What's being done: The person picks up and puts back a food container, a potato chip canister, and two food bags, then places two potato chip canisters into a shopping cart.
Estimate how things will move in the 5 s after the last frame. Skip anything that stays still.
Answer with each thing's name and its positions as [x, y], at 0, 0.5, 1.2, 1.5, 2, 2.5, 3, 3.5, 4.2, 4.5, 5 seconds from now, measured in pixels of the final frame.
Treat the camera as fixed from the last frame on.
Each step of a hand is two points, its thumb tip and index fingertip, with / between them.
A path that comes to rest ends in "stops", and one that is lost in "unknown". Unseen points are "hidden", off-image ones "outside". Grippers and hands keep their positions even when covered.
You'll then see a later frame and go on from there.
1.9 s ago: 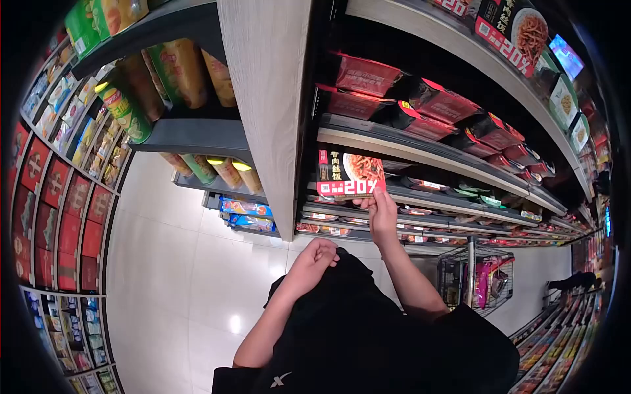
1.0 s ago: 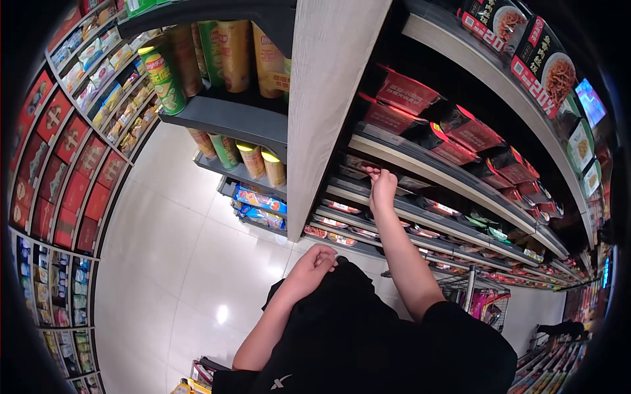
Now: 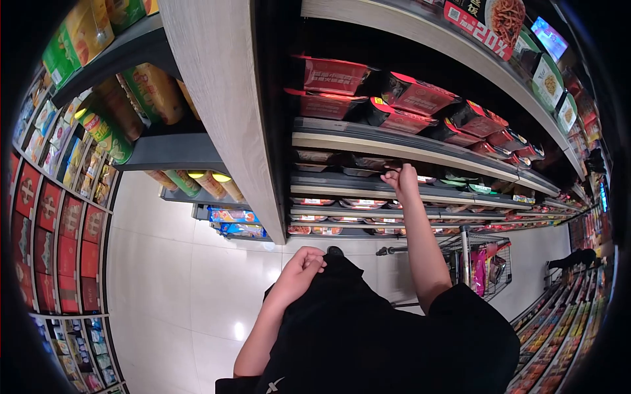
shopping cart with groceries: [478, 264] [478, 264] [478, 264] [493, 271] [494, 279] [490, 281] [481, 288] [465, 295] [448, 295] [444, 294] [440, 295]
left hand: [319, 259]/[323, 256] [317, 258]/[322, 255] [365, 270]/[369, 267] [408, 292]/[410, 289] [438, 330]/[435, 328] [447, 340]/[442, 339] [425, 351]/[426, 347] [382, 374]/[384, 368] [334, 391]/[338, 384] [332, 387]/[337, 382] [337, 356]/[340, 352]
right hand: [404, 159]/[391, 163] [394, 163]/[381, 164] [432, 234]/[432, 231] [468, 261]/[473, 258] [460, 284]/[460, 279] [458, 290]/[459, 285] [452, 302]/[455, 300] [434, 319]/[438, 317] [407, 326]/[414, 324] [405, 330]/[421, 317] [385, 298]/[387, 289]

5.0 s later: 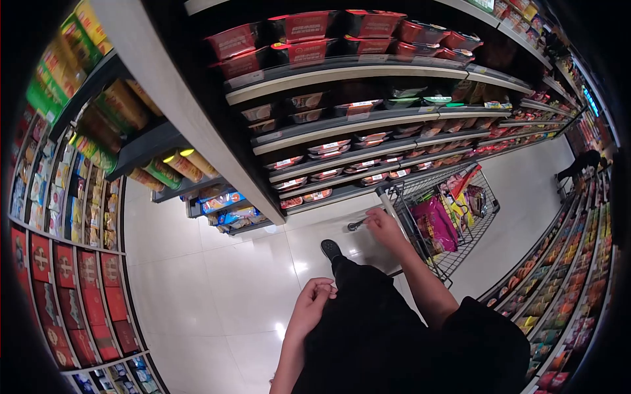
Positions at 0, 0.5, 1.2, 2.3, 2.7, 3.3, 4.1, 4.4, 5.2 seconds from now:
potato noodle tray with orange and white label: [328, 147] [328, 147] [329, 151] [287, 196] [283, 194] [296, 188] [304, 183] [304, 178] [320, 156]
left hand: [327, 285]/[332, 283] [315, 213]/[320, 212] [297, 214]/[303, 215] [258, 219]/[263, 224] [250, 218]/[257, 220] [269, 213]/[270, 218] [275, 201]/[278, 214] [278, 197]/[279, 210] [319, 188]/[317, 189]
right hand: [370, 222]/[370, 214] [344, 147]/[342, 153] [345, 152]/[342, 154] [328, 201]/[320, 198] [321, 204]/[313, 201] [332, 195]/[324, 192] [338, 187]/[330, 188] [338, 179]/[329, 180] [341, 157]/[338, 162]

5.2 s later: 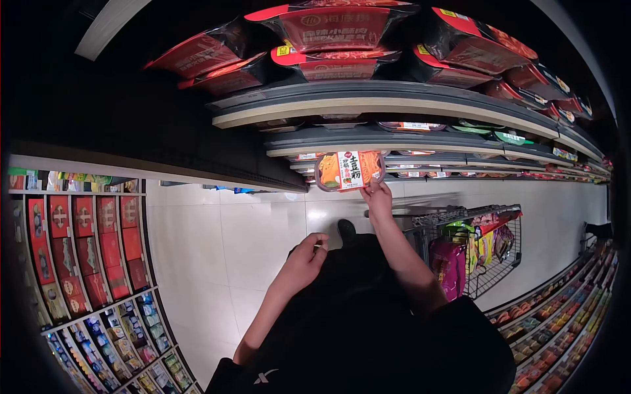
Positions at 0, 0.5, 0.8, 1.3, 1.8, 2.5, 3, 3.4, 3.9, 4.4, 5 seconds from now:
potato noodle tray with orange and white label: [349, 169] [366, 154] [365, 156] [362, 154] hidden hidden hidden hidden hidden hidden hidden
left hand: [326, 247]/[326, 240] [319, 245]/[319, 240] [314, 249]/[312, 242] [309, 247]/[308, 239] [240, 256]/[244, 245] [186, 238]/[190, 227] [190, 248]/[194, 239] [201, 249]/[203, 245] [233, 249]/[239, 242] [302, 286]/[310, 274] [355, 310]/[363, 305]
right hand: [373, 178]/[367, 183] [381, 151]/[379, 151] [384, 153]/[383, 147] [386, 148]/[381, 151] [319, 225]/[322, 221] [239, 237]/[240, 231] [177, 219]/[179, 215] [192, 245]/[194, 240] [236, 243]/[237, 239] [412, 245]/[428, 242] [416, 256]/[415, 257]

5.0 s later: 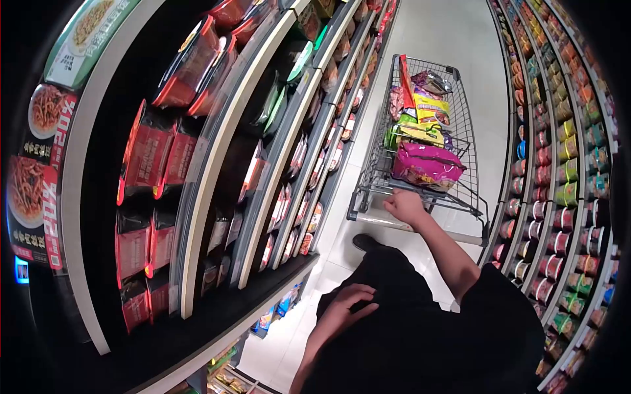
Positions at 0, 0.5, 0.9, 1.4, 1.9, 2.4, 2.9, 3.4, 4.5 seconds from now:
shopping cart with groceries: [424, 143] [424, 146] [421, 153] [416, 167] [408, 185] [389, 217] [385, 211] [360, 250] [360, 250]
left hand: [372, 306]/[372, 297] [372, 295]/[373, 291] [345, 318]/[346, 311] [310, 348]/[314, 341] [304, 356]/[308, 349] [305, 352]/[307, 348] [311, 344]/[313, 338] [314, 349]/[317, 343] [316, 352]/[317, 342]
right hand: [385, 204]/[388, 204] [386, 204]/[390, 204] [382, 212]/[391, 210] [367, 241]/[377, 236] [358, 254]/[363, 250] [314, 286]/[319, 271] [311, 274]/[319, 264] [258, 262]/[266, 257] unknown

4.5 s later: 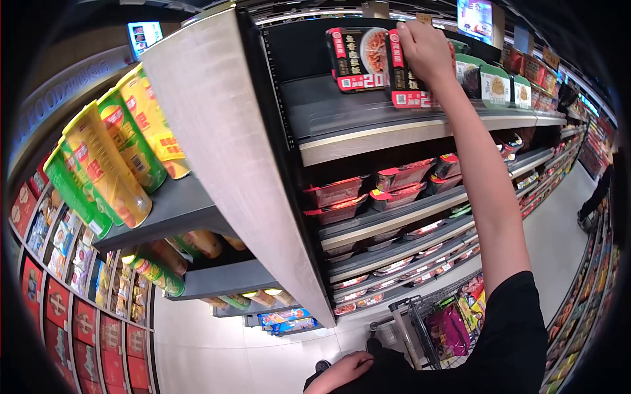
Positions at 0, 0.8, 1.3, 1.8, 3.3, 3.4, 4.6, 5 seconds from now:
black and red rice meal box: [419, 69] [417, 77] [416, 82] [415, 88] [415, 89] [415, 89] hidden [426, 70]

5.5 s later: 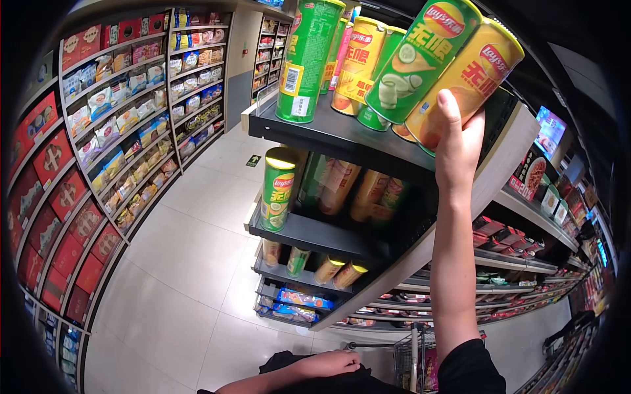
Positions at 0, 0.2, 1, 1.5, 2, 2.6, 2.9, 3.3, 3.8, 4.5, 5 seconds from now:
shopping cart with groceries: [424, 362] [424, 362] [424, 362] [424, 362] [424, 362] [442, 362] [435, 366] [430, 367] [429, 371] [429, 372] [422, 374]
yellow and green chip canister twin pack: [444, 74] [415, 71] [384, 83] [385, 82] [378, 94] [378, 94] hidden hidden hidden hidden hidden
left hand: [359, 367]/[356, 365] [356, 370]/[353, 366] [349, 375]/[346, 372] [350, 376]/[347, 373] [355, 383]/[352, 380] [373, 393]/[371, 390] outside outside outside outside outside
right hand: [444, 92]/[450, 85] [425, 86]/[426, 82] [383, 104]/[398, 94] [383, 107]/[401, 95] [402, 122]/[438, 98] [414, 365]/[422, 363] [407, 382]/[411, 379] [402, 385]/[402, 383] outside outside outside

